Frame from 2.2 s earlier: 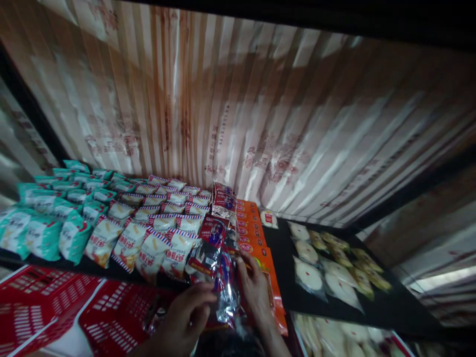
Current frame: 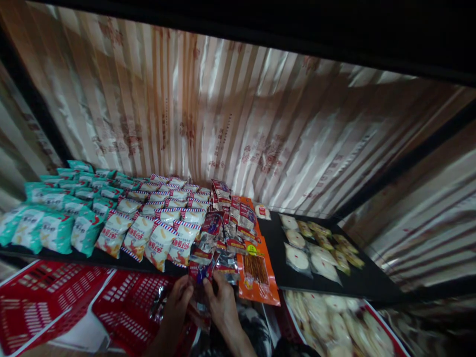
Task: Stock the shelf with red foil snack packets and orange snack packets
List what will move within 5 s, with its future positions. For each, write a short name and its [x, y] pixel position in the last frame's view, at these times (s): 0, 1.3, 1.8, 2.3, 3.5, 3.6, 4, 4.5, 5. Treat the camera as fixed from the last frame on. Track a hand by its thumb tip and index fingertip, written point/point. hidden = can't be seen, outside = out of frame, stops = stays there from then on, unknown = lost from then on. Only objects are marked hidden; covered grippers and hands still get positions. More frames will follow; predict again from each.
red foil snack packet: [202, 272] [207, 241] [207, 245] [205, 247] [201, 247] stops
red foil snack packet: [246, 222] [246, 222] [246, 222] [246, 222] [243, 213] [247, 215] [253, 217] [255, 237] [267, 255]
left hand: [191, 284]/[189, 278] [203, 274]/[208, 261] [199, 273]/[205, 262] [198, 277]/[205, 270] [245, 225]/[248, 219] [246, 223]/[249, 218] [253, 226]/[257, 217] [248, 248]/[254, 234] [229, 275]/[237, 261]
right hand: [206, 278]/[202, 278] [206, 275]/[203, 264] [203, 286]/[198, 288] [203, 299]/[195, 305] [246, 226]/[251, 216] unknown

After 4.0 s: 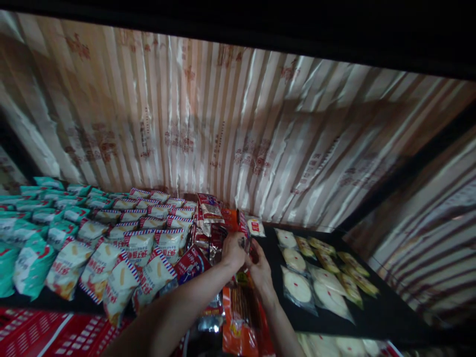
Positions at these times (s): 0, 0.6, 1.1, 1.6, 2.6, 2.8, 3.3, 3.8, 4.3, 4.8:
red foil snack packet: [189, 270] [189, 270] [189, 270] [191, 266] [175, 285] [169, 296] [190, 303] [248, 277] [247, 270] [246, 274]
red foil snack packet: [244, 234] [244, 262] [261, 286] [266, 280] [273, 272] stops
left hand: [241, 248]/[246, 237] [232, 281]/[240, 260] [204, 324]/[216, 301] [192, 313]/[202, 282] outside/[121, 331] outside/[115, 338] outside/[145, 328] [206, 258]/[213, 244] [213, 224]/[215, 212] [207, 217]/[209, 213]
right hand: [244, 251]/[251, 238] [250, 283]/[251, 267] [265, 309]/[275, 295] unknown

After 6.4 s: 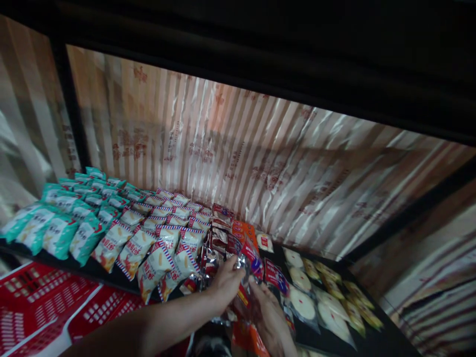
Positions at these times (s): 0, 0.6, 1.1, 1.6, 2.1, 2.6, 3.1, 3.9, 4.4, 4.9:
red foil snack packet: [248, 268] [250, 244] [244, 243] [250, 242] [256, 241] [258, 242] [258, 242] [254, 241] [249, 240] [255, 244]
left hand: [241, 271]/[243, 258] [224, 223]/[223, 215] [226, 226]/[224, 217] [228, 216]/[228, 214] [251, 248]/[257, 237] [224, 218]/[217, 210] [226, 220]/[221, 213] [229, 231]/[228, 224] [235, 232]/[237, 234] [218, 216]/[221, 217]
right hand: [248, 277]/[247, 277] [253, 244]/[254, 243] [249, 244]/[248, 244] unknown

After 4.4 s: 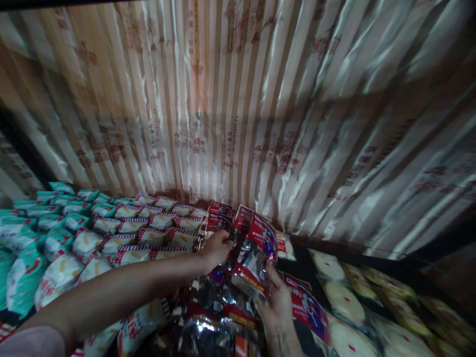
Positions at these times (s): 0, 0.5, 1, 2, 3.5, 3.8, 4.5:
red foil snack packet: [253, 252] [263, 256] [261, 255] [255, 254] [219, 230] [214, 225] [214, 220]
left hand: [231, 242]/[235, 244] [209, 220]/[214, 219] [211, 218]/[211, 216] unknown
right hand: [262, 262]/[258, 259] [271, 261]/[264, 254] [269, 260]/[263, 255] [262, 260]/[258, 259] [230, 241]/[232, 234] unknown

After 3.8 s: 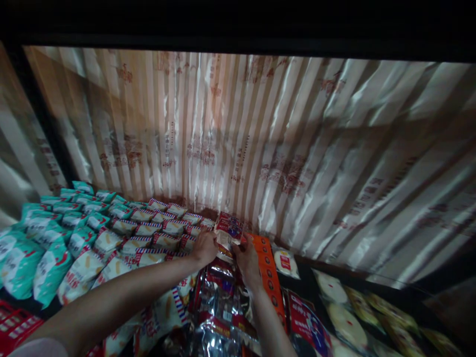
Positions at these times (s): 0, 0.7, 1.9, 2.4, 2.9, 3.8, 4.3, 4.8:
red foil snack packet: [228, 237] [228, 232] [228, 232] [227, 233] [227, 232] [230, 218] stops
red foil snack packet: hidden hidden [243, 296] [246, 294] [247, 297] [253, 302] [262, 288] [268, 271]
left hand: [212, 242]/[217, 242] [224, 245]/[227, 239] [227, 240]/[227, 230] [225, 240]/[226, 229] [226, 240]/[228, 230] [252, 266]/[256, 268] [261, 256]/[269, 258] [235, 225]/[243, 226]

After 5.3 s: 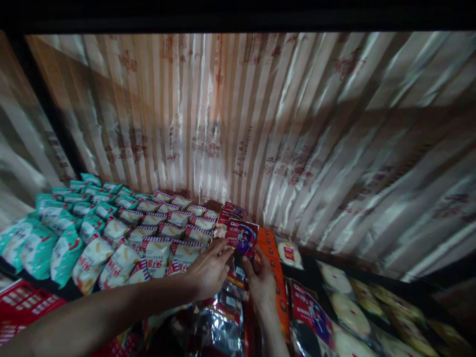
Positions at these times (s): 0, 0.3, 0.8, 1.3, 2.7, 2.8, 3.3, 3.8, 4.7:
red foil snack packet: [239, 252] [233, 247] [231, 243] [229, 240] [232, 241] [232, 240] [231, 236] [228, 233] [222, 242]
left hand: [225, 266]/[233, 251] [222, 260]/[227, 245] [228, 253]/[228, 240] [227, 241]/[226, 231] [229, 243]/[227, 234] [229, 243]/[227, 235] [231, 242]/[229, 234] [231, 246]/[230, 235] outside

